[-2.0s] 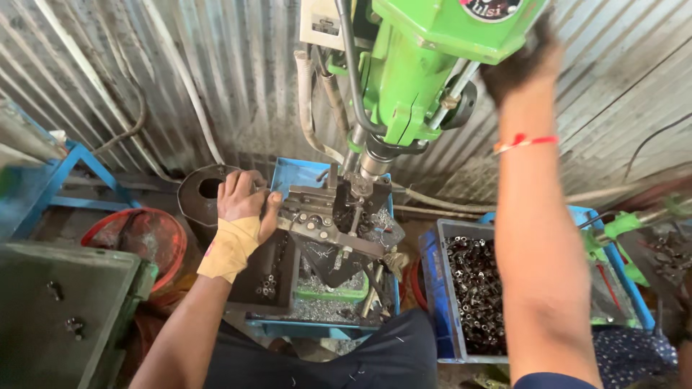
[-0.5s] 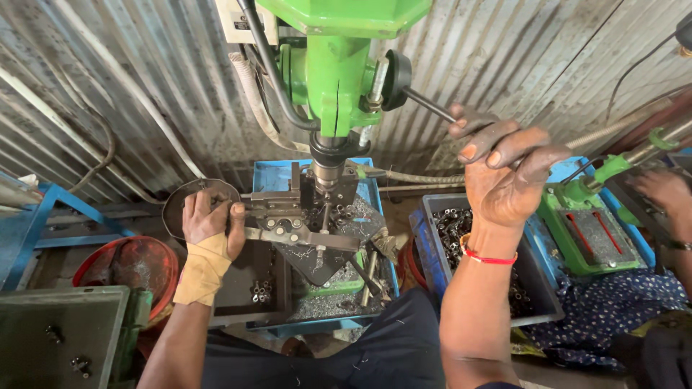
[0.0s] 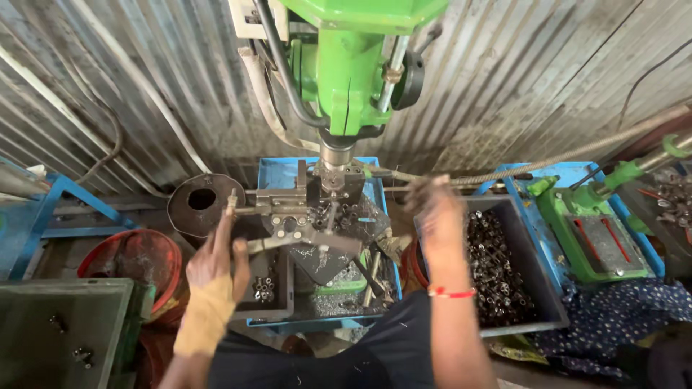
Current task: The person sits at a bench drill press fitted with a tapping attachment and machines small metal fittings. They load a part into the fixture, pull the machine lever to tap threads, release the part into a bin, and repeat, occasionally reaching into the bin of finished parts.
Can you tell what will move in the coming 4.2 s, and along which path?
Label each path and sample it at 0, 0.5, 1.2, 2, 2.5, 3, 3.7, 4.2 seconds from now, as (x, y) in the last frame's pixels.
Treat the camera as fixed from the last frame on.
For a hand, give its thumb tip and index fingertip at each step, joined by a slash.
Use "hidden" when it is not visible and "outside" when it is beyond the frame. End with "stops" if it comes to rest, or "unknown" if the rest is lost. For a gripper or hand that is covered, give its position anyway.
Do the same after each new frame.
black steel drill feed lever: (429, 39) hidden hidden hidden hidden hidden (467, 51) (449, 98)
flat steel toggle clamp handle: (259, 245) (264, 255) (264, 259) (266, 256) (268, 255) (257, 249) (264, 229) (259, 230)
left hand: (238, 242)/(231, 214) (255, 274)/(250, 270) (259, 278)/(250, 273) (259, 273)/(250, 274) (261, 273)/(252, 272) (233, 248)/(225, 235) (251, 201)/(244, 203) (249, 201)/(242, 201)
right hand: (436, 169)/(419, 173) (350, 201)/(343, 201) (318, 292)/(323, 283) (363, 222)/(358, 210) (358, 205)/(354, 205) (361, 197)/(367, 194) outside (626, 134)/(559, 126)

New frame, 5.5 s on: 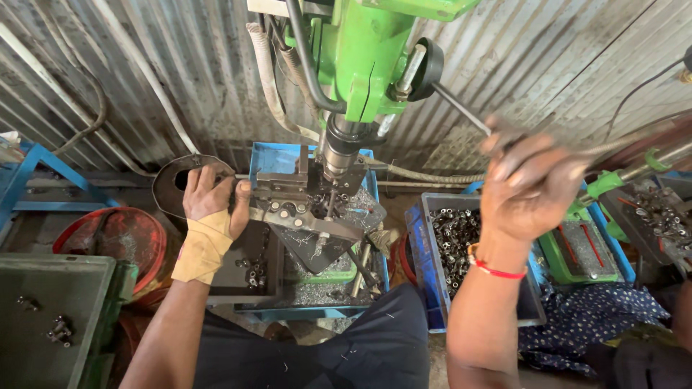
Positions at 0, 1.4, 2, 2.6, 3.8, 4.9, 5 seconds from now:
black steel drill feed lever: (463, 109) hidden hidden hidden (494, 56) (473, 102) (472, 102)
flat steel toggle clamp handle: (254, 213) (260, 240) (261, 240) (261, 240) (255, 215) stops
small dark metal fitting: hidden hidden (368, 202) (330, 190) hidden hidden hidden
left hand: (248, 182)/(238, 181) (253, 256)/(244, 254) (253, 255)/(244, 250) (255, 255)/(243, 250) (240, 184)/(236, 183) stops
right hand: (582, 179)/(521, 187) (355, 209)/(359, 196) (371, 212)/(374, 199) (341, 194)/(341, 191) outside/(650, 32) (617, 166)/(552, 168) (610, 167)/(551, 169)

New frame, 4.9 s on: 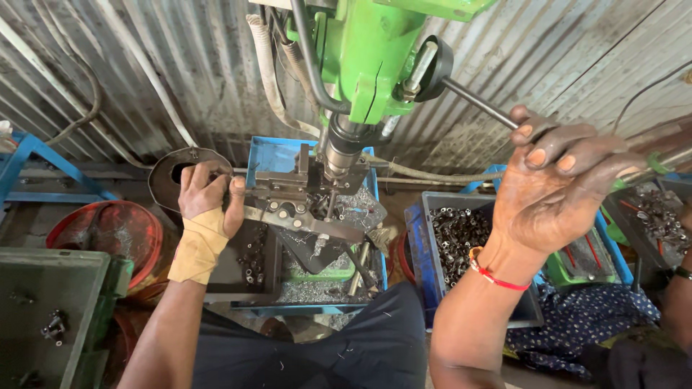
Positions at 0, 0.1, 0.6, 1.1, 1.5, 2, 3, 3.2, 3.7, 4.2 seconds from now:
flat steel toggle clamp handle: (251, 213) (251, 214) (253, 212) (259, 239) (258, 246) (260, 244) (259, 246) (260, 246) (251, 236) (257, 211)
left hand: (241, 179)/(234, 180) (241, 179)/(234, 181) (243, 179)/(236, 179) (250, 261)/(236, 233) (260, 269)/(245, 253) (260, 266)/(245, 251) (260, 265)/(245, 252) (260, 267)/(246, 255) (233, 239)/(223, 224) (248, 182)/(241, 184)
right hand: (630, 175)/(561, 174) (623, 176)/(561, 175) (611, 195)/(537, 202) (400, 171)/(393, 176) (359, 211)/(357, 211) (339, 238)/(330, 221) (344, 201)/(345, 191) (345, 200)/(348, 192) (365, 183)/(372, 177) outside

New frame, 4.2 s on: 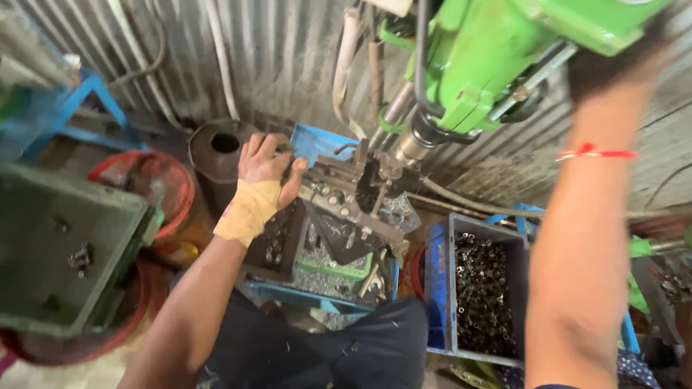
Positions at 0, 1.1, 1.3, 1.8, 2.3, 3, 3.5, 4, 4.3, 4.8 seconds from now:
black steel drill feed lever: hidden (600, 141) (582, 138) (569, 142) (546, 162) hidden hidden hidden hidden hidden
flat steel toggle clamp handle: (303, 191) (300, 193) (300, 193) (299, 193) (300, 192) (296, 223) (296, 222) (297, 222) (296, 220) (304, 191)
small dark metal fitting: hidden hidden hidden hidden hidden hidden hidden (368, 198) (377, 185) hidden
left hand: (302, 163)/(294, 163) (297, 162)/(288, 161) (302, 161)/(289, 163) (299, 163)/(291, 160) (298, 163)/(293, 158) (292, 242)/(280, 233) (292, 238)/(281, 234) (291, 238)/(281, 232) (284, 233)/(275, 225) (304, 157)/(295, 156)
right hand: (660, 7)/outside outside/(683, 193) outside/(673, 211) outside/(641, 235) (637, 262)/(583, 250) (395, 212)/(388, 215) (372, 215)/(382, 201) (382, 210)/(383, 198) (380, 193)/(388, 183) (614, 43)/(561, 30)

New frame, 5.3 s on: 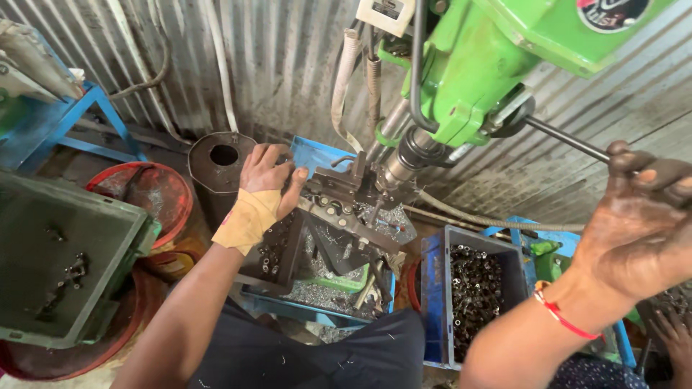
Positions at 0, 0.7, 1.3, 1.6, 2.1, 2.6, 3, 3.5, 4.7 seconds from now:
black steel drill feed lever: (569, 138) (553, 148) (547, 154) (531, 169) hidden hidden hidden hidden hidden
flat steel toggle clamp handle: (303, 204) (300, 203) (300, 203) (299, 203) (295, 230) (296, 234) (298, 231) (298, 232) (300, 205)
left hand: (303, 173)/(294, 171) (300, 170)/(291, 167) (299, 171)/(293, 169) (300, 170)/(293, 168) (289, 250)/(281, 231) (294, 250)/(284, 239) (295, 248)/(285, 239) (294, 248)/(283, 239) (285, 187)/(285, 171)
right hand: outside/(666, 170) (683, 240)/(622, 231) (672, 246)/(607, 242) (628, 265)/(571, 259) (392, 198)/(380, 197) (330, 282)/(337, 268) (294, 237)/(291, 211) (348, 226)/(355, 214) (460, 186)/(461, 184)

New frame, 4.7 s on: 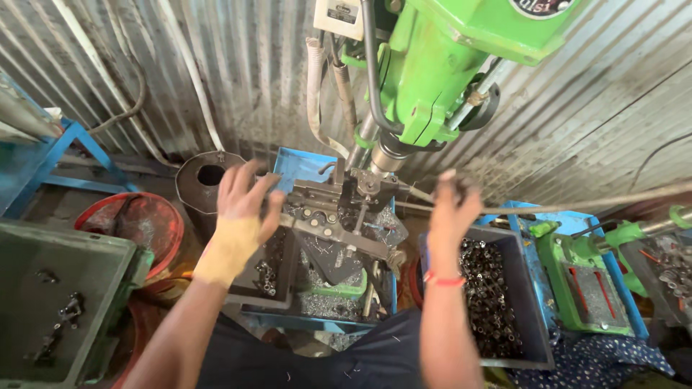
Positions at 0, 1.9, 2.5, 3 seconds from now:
flat steel toggle clamp handle: (285, 219) hidden (308, 220) (283, 245)

